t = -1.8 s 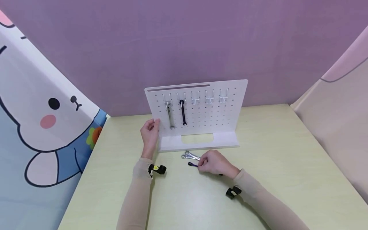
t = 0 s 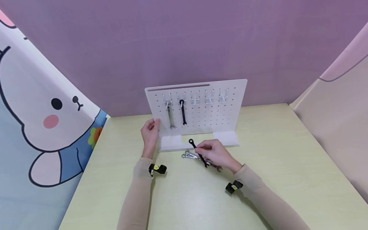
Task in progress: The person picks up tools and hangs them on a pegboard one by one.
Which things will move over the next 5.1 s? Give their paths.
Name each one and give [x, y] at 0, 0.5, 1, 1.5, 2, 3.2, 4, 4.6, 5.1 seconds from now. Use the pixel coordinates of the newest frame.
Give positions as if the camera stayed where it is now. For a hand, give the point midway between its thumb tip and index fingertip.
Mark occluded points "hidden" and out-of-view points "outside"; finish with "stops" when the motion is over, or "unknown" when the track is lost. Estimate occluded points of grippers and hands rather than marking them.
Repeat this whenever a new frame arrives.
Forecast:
black combination wrench: [199, 153] [199, 147] [198, 143] [199, 136] [198, 132] [199, 124] [197, 121] stops
right hand: [195, 151] [195, 144] [194, 139] [196, 131] [196, 127] [196, 119] [194, 115] stops

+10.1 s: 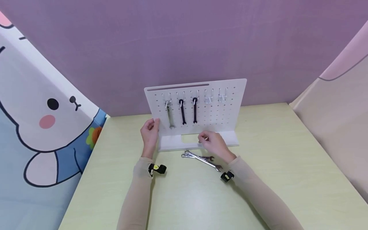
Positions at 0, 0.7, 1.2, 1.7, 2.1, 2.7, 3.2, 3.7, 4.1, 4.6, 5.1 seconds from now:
large silver combination wrench: [203, 160] [203, 160] [203, 160] [203, 160] [203, 160] [203, 159] [204, 157] [204, 154] [205, 151] [205, 147] [206, 142]
right hand: [198, 139] [199, 147] [196, 160] [197, 160] [197, 160] [196, 159] [197, 156] [196, 151] [198, 146] [199, 140] [201, 136]

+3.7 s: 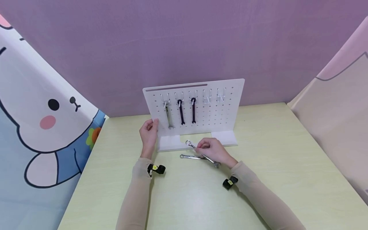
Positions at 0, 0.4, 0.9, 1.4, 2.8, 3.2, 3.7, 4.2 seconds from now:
large silver combination wrench: [202, 154] [203, 151] [204, 146] [204, 142] [208, 132] [209, 131] [211, 128] [211, 125]
right hand: [195, 150] [196, 145] [198, 140] [199, 135] [203, 124] [205, 123] [206, 119] [207, 116]

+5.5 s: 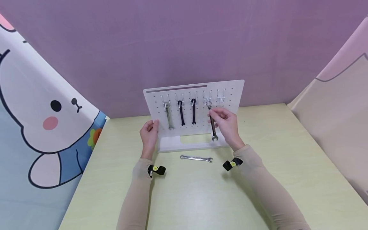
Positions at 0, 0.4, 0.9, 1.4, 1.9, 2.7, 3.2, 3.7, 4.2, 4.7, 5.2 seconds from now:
large silver combination wrench: [212, 121] [211, 120] [211, 119] [210, 119] [209, 117] [207, 113] stops
right hand: [209, 111] [208, 110] [207, 108] [207, 108] [207, 108] [206, 111] [207, 112] [208, 115] [205, 124] [200, 136] [196, 148]

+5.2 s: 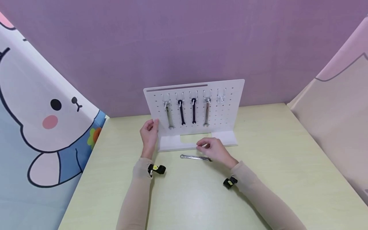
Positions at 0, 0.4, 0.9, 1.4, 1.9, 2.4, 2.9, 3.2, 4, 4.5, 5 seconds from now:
small silver combination wrench: [196, 158] [196, 158] [196, 158] [196, 159] [196, 160] [196, 160] [196, 160] [195, 157] [195, 150] [197, 145] [200, 141]
right hand: [196, 147] [193, 156] [192, 160] [192, 161] [191, 162] [190, 163] [191, 161] [192, 158] [192, 150] [194, 143] [198, 138]

